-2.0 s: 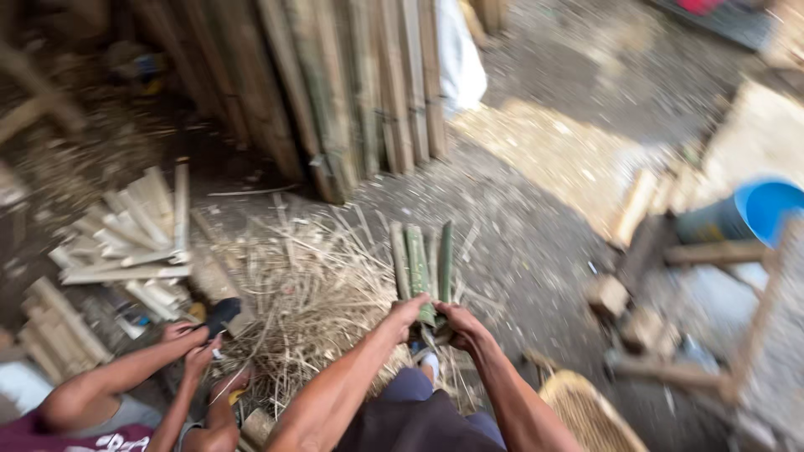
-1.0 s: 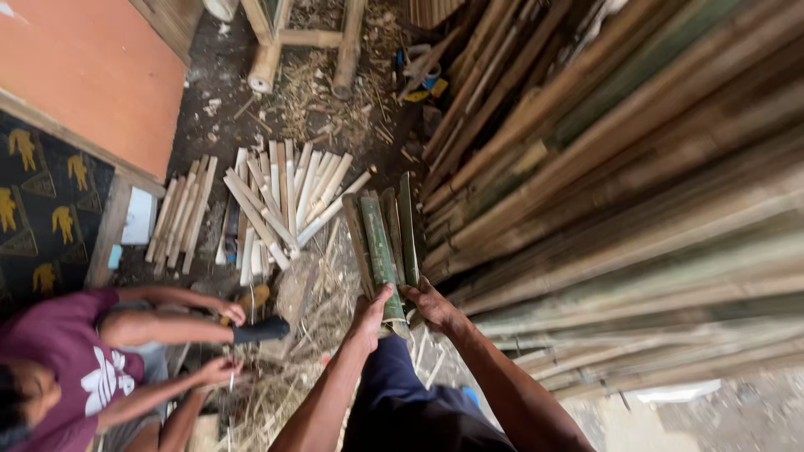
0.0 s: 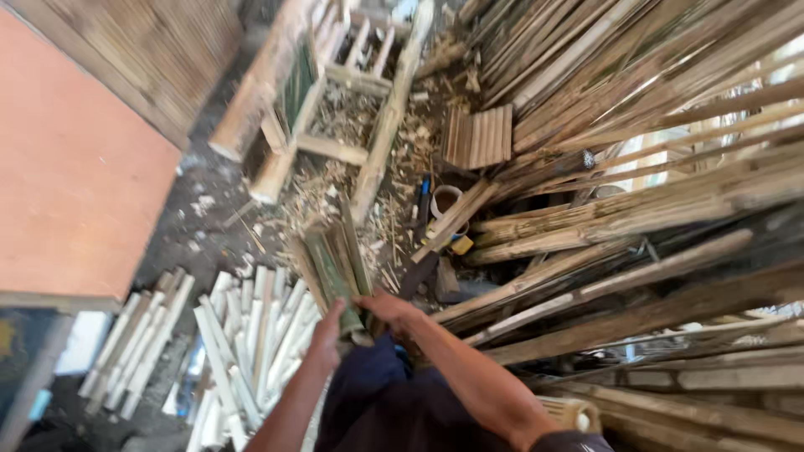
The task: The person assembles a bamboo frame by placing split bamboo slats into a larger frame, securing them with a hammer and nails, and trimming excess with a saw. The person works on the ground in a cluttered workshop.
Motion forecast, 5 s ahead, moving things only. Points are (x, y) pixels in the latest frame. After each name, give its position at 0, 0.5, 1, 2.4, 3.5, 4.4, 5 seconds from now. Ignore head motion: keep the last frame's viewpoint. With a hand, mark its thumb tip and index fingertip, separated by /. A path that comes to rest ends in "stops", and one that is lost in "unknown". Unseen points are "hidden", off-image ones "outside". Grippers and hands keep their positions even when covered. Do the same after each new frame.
bundle of green bamboo slats: (334, 274) (321, 177) (320, 125) (349, 192) stops
bundle of brown bamboo slats: (455, 220) (455, 220) (455, 220) (455, 220) (459, 217) (435, 198) (359, 176)
left hand: (343, 308)/(354, 316) (333, 179)/(349, 180) (337, 109)/(350, 113) (386, 195)/(371, 211) (457, 208)/(465, 227) (431, 185)/(427, 210) (355, 173)/(352, 188)
right hand: (356, 304)/(365, 302) (345, 174)/(357, 184) (345, 107)/(354, 118) (385, 185)/(378, 190) (465, 199)/(462, 202) (451, 183)/(436, 187) (363, 171)/(361, 175)

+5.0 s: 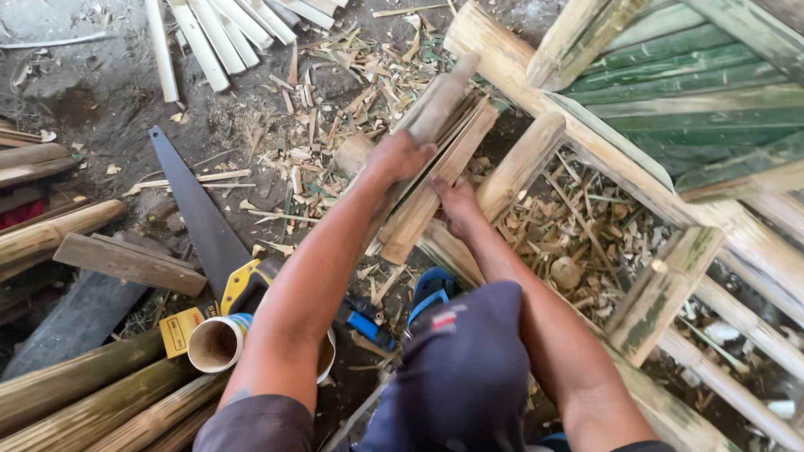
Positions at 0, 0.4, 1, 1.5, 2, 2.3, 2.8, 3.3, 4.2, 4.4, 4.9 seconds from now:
claw hammer: (354, 305) (354, 305) (354, 305) (326, 281) (328, 295) (330, 278) (439, 181) (608, 257) hidden hidden hidden
machete with blue handle: (349, 316) (349, 316) (349, 316) (349, 316) (344, 318) (357, 290) (397, 192) (593, 257) (587, 276) stops
left hand: (430, 148)/(407, 140) (372, 168)/(374, 158) (304, 294)/(305, 291) (353, 305)/(362, 293) (362, 308)/(368, 304) (363, 292)/(375, 289) (476, 218)/(472, 213) (558, 241)/(576, 229) (468, 224)/(464, 218) (338, 286)/(331, 282) (290, 303)/(291, 307)
right hand: (435, 174)/(434, 174) (414, 198)/(411, 196) (309, 261)/(308, 245) (318, 257)/(311, 241) (355, 245)/(351, 228) (390, 242)/(388, 222) (484, 260)/(481, 228) (600, 310)/(608, 297) (498, 243)/(491, 216) (449, 253)/(433, 228) (386, 282)/(371, 267)

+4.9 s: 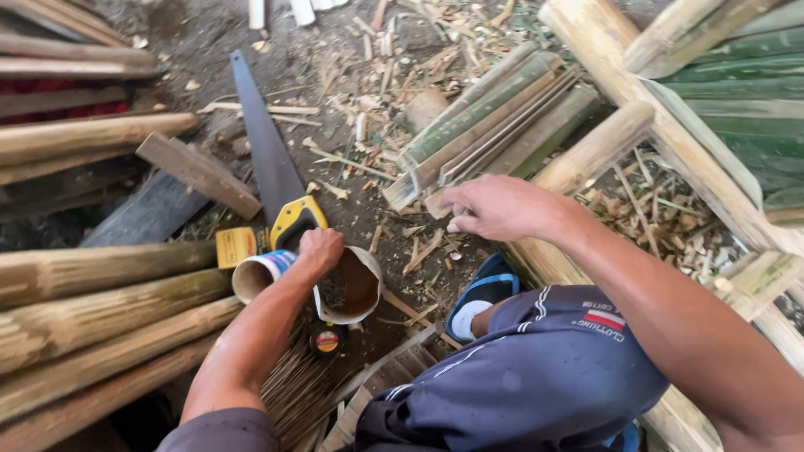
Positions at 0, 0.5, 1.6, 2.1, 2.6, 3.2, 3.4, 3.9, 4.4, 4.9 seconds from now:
white plastic nail container: (347, 284) (431, 246) hidden hidden (391, 261) stops
small flat bamboo piece: hidden hidden outside outside (770, 356) outside outside outside outside outside
left hand: (334, 244)/(332, 249) (483, 282)/(494, 277) outside outside (773, 353)/(755, 344) outside outside outside outside outside
right hand: (456, 224)/(441, 208) (669, 252)/(664, 229) outside outside (688, 301)/(694, 297) outside outside outside outside outside

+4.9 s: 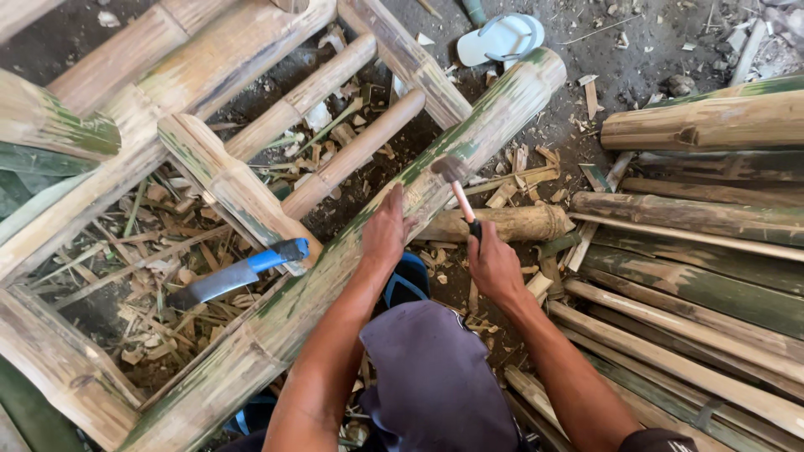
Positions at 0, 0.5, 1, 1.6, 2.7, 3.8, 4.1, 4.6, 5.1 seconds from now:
claw hammer: (464, 203) (475, 280) outside outside (159, 335) (287, 150) stops
single pale bamboo slat: hidden hidden hidden hidden hidden hidden outside outside (23, 424)
left hand: (415, 214)/(396, 183) (359, 244)/(345, 208) (250, 319)/(237, 299) outside outside (156, 333)/(151, 320) outside outside outside/(52, 447)
right hand: (470, 239)/(479, 234) (470, 324)/(480, 308) outside outside (210, 320)/(199, 303) (204, 299)/(187, 284) outside (144, 431)/(144, 423) (165, 405)/(163, 401)

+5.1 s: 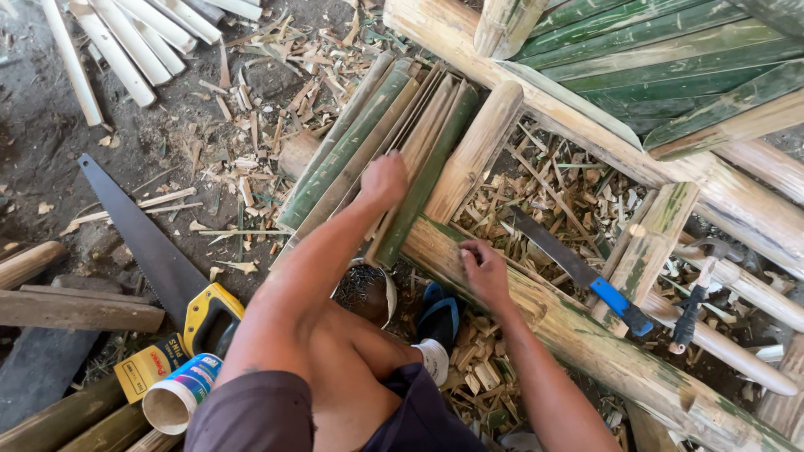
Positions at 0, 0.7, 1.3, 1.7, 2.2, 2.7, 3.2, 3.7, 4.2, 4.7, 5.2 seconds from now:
machete with blue handle: (580, 270) (584, 270) (728, 368) (671, 321) (681, 355) (676, 355) (678, 358) (747, 400) (720, 398) (769, 415) (769, 411)
single pale bamboo slat: (415, 148) (562, 164) (551, 275) (545, 272) (543, 269) (546, 271) (547, 270) (622, 353) (656, 377) (654, 402) (665, 423)
left hand: (396, 166)/(393, 168) (533, 210)/(524, 173) (538, 290)/(553, 262) (549, 288)/(551, 264) (577, 309)/(587, 281) (591, 315)/(587, 284) (589, 314)/(585, 283) (687, 410)/(680, 368) (690, 419)/(680, 377) (608, 405)/(598, 390) (639, 432)/(635, 410)
right hand: (467, 251)/(464, 246) (589, 323)/(601, 319) (646, 361)/(647, 370) (605, 351)/(608, 361) (620, 391)/(624, 394) (622, 388)/(623, 392) (628, 398)/(639, 391) (683, 445)/(710, 443) (670, 446)/(688, 448) outside (720, 448)/outside

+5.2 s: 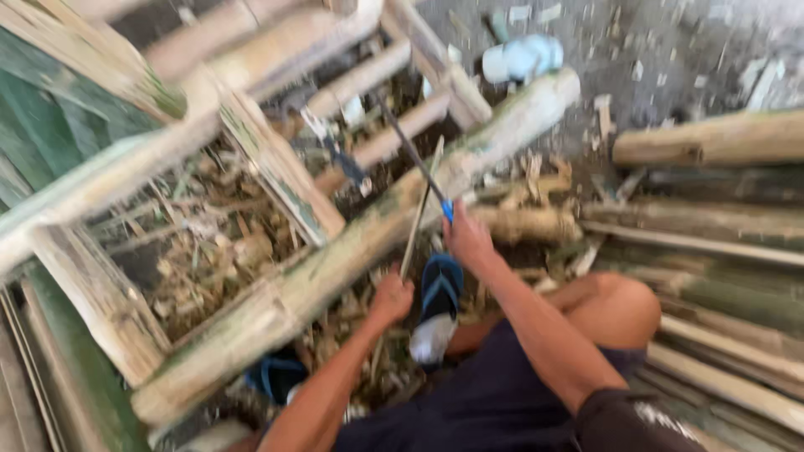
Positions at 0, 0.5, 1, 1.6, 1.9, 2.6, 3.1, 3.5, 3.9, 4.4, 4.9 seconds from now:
machete with blue handle: (420, 163) (420, 160) (423, 142) (423, 173) (415, 144) (388, 134) stops
white plastic nail container: outside outside outside outside outside outside outside outside outside (160, 414) (25, 348)
single pale bamboo slat: (411, 245) (408, 250) (405, 243) (395, 262) (277, 263) (237, 291) (242, 290) (229, 295) stops
left hand: (412, 269)/(404, 254) (414, 274)/(413, 262) (405, 266)/(402, 243) (404, 267)/(403, 256) (303, 265)/(282, 243) (254, 290)/(241, 275) (226, 294)/(212, 270) (196, 400)/(195, 404) (249, 429)/(231, 428) (207, 425)/(207, 405) (78, 361)/(77, 348)
right hand: (443, 211)/(455, 194) (445, 210)/(458, 198) (450, 201)/(465, 191) (445, 213)/(458, 206) (439, 187)/(452, 172) (312, 248)/(300, 226) (297, 256)/(291, 227) (207, 353)/(190, 338) (221, 362)/(210, 353) (261, 307)/(255, 299) (259, 297)/(258, 291)

